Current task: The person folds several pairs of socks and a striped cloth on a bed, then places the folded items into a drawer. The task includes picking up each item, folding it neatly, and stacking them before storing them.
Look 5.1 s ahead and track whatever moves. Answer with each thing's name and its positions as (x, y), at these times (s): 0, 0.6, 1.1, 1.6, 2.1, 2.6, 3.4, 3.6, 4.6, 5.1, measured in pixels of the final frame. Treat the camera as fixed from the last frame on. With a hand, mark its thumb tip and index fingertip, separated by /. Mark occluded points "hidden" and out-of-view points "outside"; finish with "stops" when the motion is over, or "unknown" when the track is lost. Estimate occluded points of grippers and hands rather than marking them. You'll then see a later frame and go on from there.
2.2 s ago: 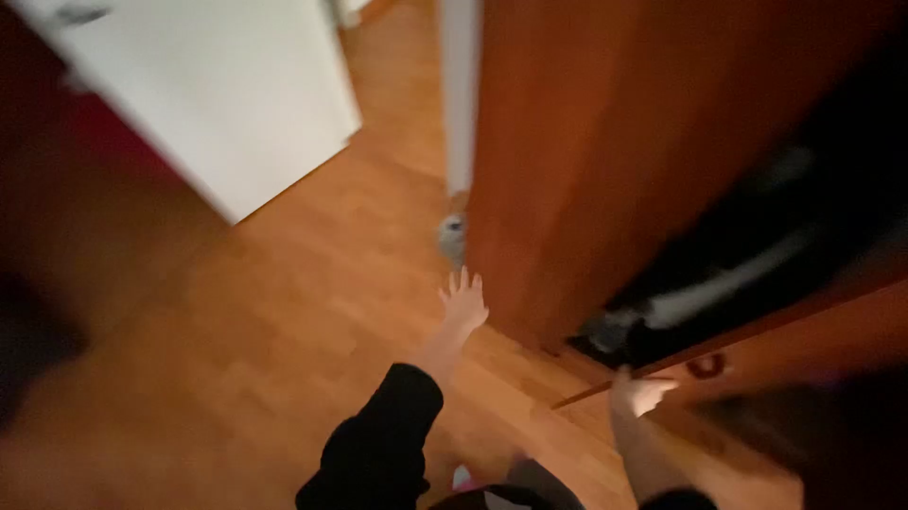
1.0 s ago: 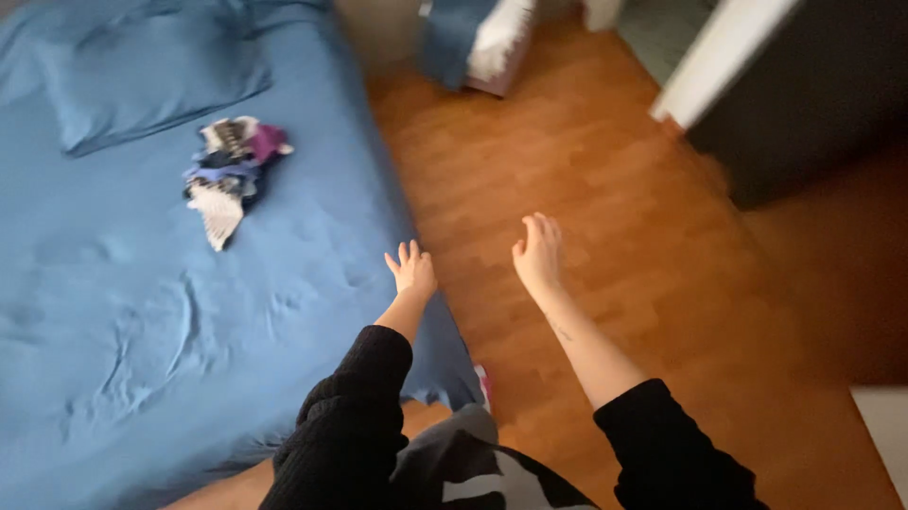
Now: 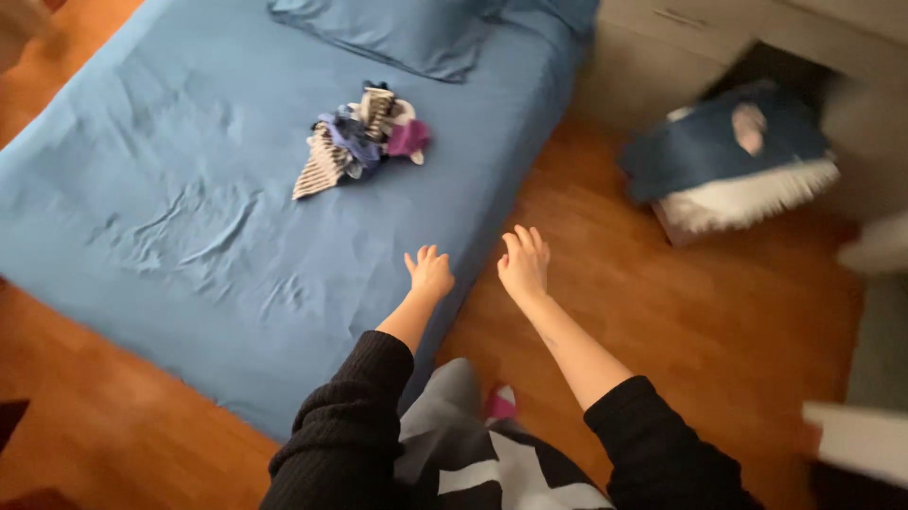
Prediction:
brown and white striped cloth: (322, 169) (322, 169) (322, 169) (326, 168) (356, 156) (328, 149) (257, 206) (239, 214) (244, 210) (236, 213)
left hand: (443, 272)/(445, 264) (396, 191)/(390, 180) (388, 231)/(375, 231) (417, 245)/(404, 250) (379, 186)/(360, 192) (291, 208)/(299, 222) (146, 230)/(151, 236) (134, 222)/(129, 234) (128, 322)/(140, 318) (155, 353)/(145, 355)
right hand: (507, 257)/(504, 237) (456, 154)/(443, 140) (398, 127)/(394, 130) (296, 136)/(294, 141) (278, 114)/(269, 115) (271, 60)/(266, 60) (264, 143)/(283, 158) (279, 181)/(271, 158) (236, 91)/(232, 87) (206, 54)/(190, 52)

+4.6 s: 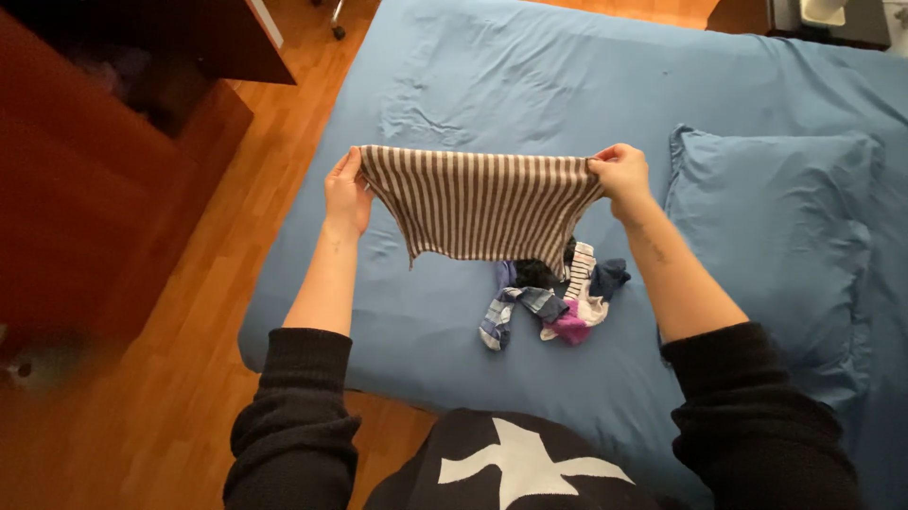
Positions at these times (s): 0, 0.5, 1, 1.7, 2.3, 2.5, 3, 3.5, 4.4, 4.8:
brown and white striped cloth: (480, 201) (475, 198) (464, 213) (443, 196) (428, 195) (429, 213) (407, 217) (377, 174) (431, 256) (431, 256)
left hand: (358, 148)/(363, 155) (339, 172)/(336, 165) (346, 216)/(335, 205) (404, 195)/(386, 149) (405, 220)/(410, 190) (390, 246)/(377, 238) (352, 214)/(336, 211) (359, 245)/(359, 234) (418, 345)/(417, 322) (488, 317)/(490, 341)
right hand: (589, 165)/(592, 160) (612, 135)/(607, 123) (584, 141)/(577, 137) (455, 154)/(458, 139) (462, 158)/(455, 147) (463, 164)/(453, 156) (447, 164)/(438, 169) (433, 203)/(421, 202) (461, 323)/(450, 305) (486, 347)/(487, 341)

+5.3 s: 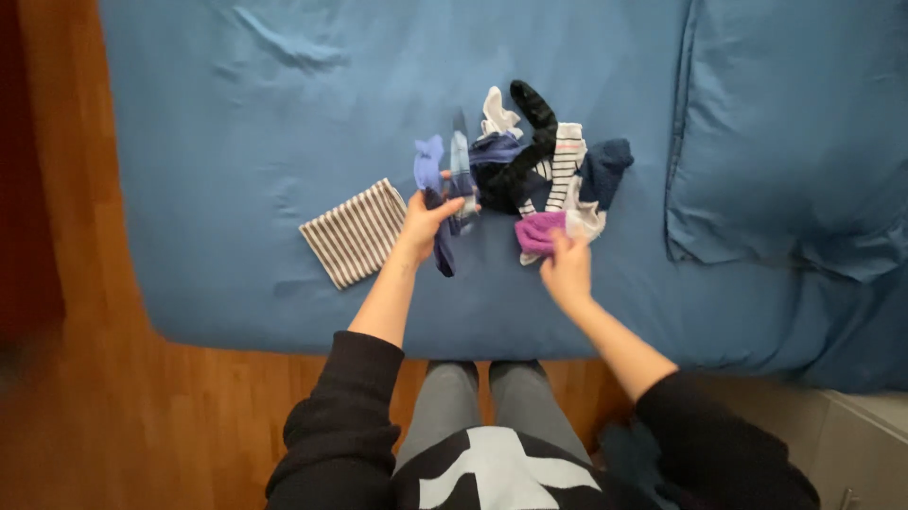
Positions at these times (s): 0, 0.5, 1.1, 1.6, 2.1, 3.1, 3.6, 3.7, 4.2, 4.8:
fuzzy purple, white and navy sock: (567, 227) (639, 205) (663, 218) outside outside outside (836, 9) (856, 22) outside outside
fuzzy purple, white and navy sock: hidden (565, 232) (589, 215) (687, 67) (715, 125) (707, 33) outside outside outside outside
periwinkle blue sock: (433, 198) (439, 243) stops
blue plaid sock: (463, 177) (477, 223) stops
left hand: (484, 200)/(466, 181) (471, 245)/(451, 221) (589, 246)/(588, 230) (667, 89)/(702, 40) (804, 4)/outside outside outside outside outside outside
right hand: (551, 260)/(555, 230) (670, 196)/(676, 187) (684, 221)/(709, 180) outside outside outside outside outside outside outside

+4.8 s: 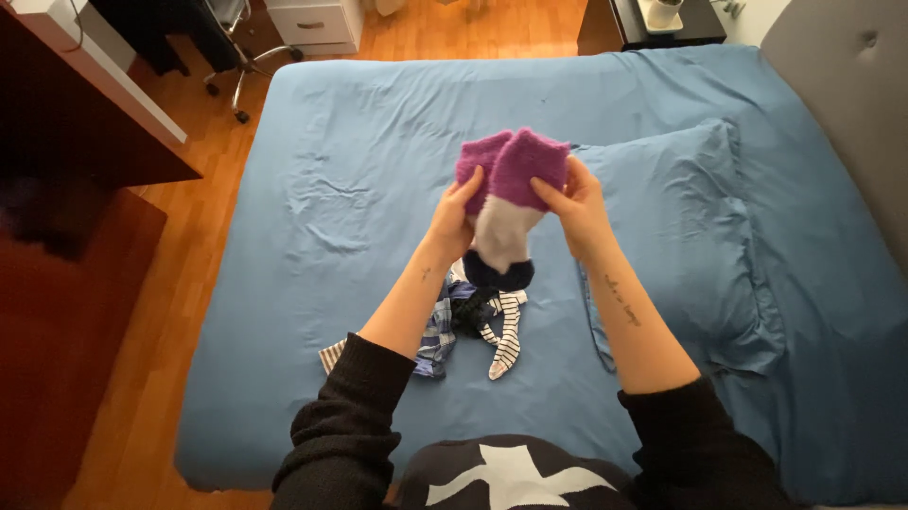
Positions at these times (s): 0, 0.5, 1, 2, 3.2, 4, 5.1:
fuzzy purple, white and navy sock: (512, 210) (491, 175) (498, 184) (484, 209) (484, 228) (490, 220) (496, 245)
fuzzy purple, white and navy sock: (480, 191) (470, 163) (477, 192) (471, 209) (476, 228) (483, 220) (489, 247)
left hand: (484, 166)/(491, 166) (484, 168)/(489, 157) (478, 141)/(479, 133) (447, 191)/(467, 205) (479, 216)/(473, 207) (459, 212)/(490, 215) (498, 267)/(491, 211)
right hand: (529, 178)/(543, 166) (489, 217)/(487, 190) (497, 231)/(526, 204) (480, 241)/(488, 226) (495, 262)/(483, 241) (490, 252)/(493, 222) (511, 227)/(516, 208)

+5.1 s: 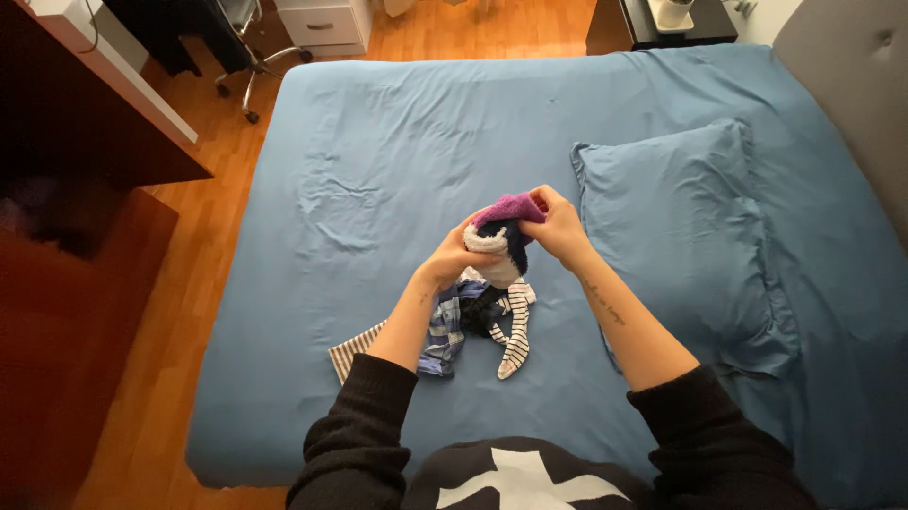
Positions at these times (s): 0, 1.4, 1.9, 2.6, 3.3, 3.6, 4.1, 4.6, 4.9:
fuzzy purple, white and navy sock: (501, 242) (512, 212) (493, 208) (549, 328) (556, 362) stops
fuzzy purple, white and navy sock: (494, 245) (506, 214) (491, 208) (549, 328) (556, 362) stops
black sock: (488, 300) (488, 300) (488, 300) (488, 300) (488, 300) (489, 282) (513, 203) (453, 300) (431, 342)
left hand: (503, 265)/(495, 208) (482, 198)/(503, 207) (513, 215)/(495, 212) (516, 377)/(517, 361) (487, 333)/(490, 321) (483, 305)/(478, 301) (481, 274)/(480, 264) (450, 300)/(447, 299) (428, 331)/(419, 331)
right hand: (516, 225)/(520, 205) (514, 207)/(516, 193) (500, 229)/(518, 196) (546, 343)/(548, 310) (493, 295)/(483, 289) (492, 267)/(504, 262) (529, 177)/(540, 151) (486, 290)/(487, 291) (476, 337)/(486, 325)

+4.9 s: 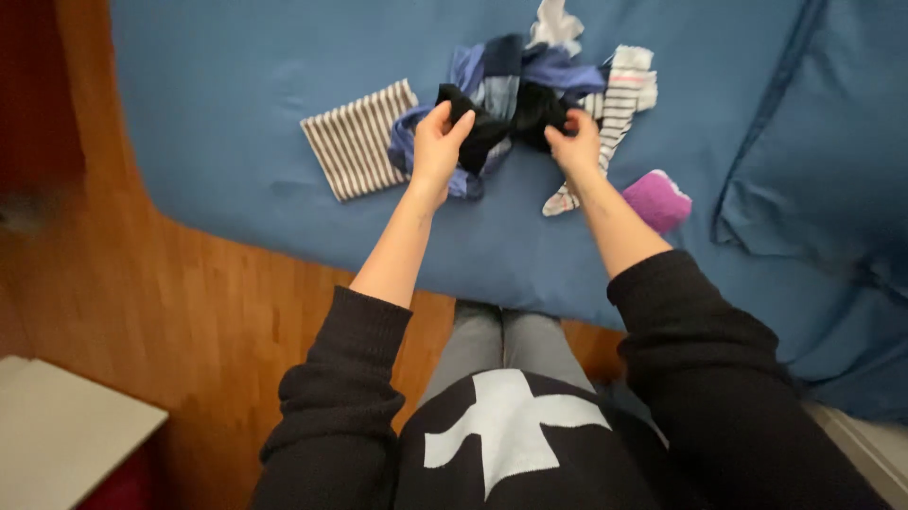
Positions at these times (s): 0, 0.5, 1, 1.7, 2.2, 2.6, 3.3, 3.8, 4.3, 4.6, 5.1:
black sock: (472, 130) (481, 147) outside outside outside outside outside outside outside outside outside
black sock: (539, 113) (584, 121) hidden hidden hidden hidden hidden hidden hidden hidden hidden
left hand: (472, 113)/(456, 103) (473, 120)/(470, 127) outside unknown
right hand: (541, 129)/(563, 113) (608, 81)/(630, 73) unknown

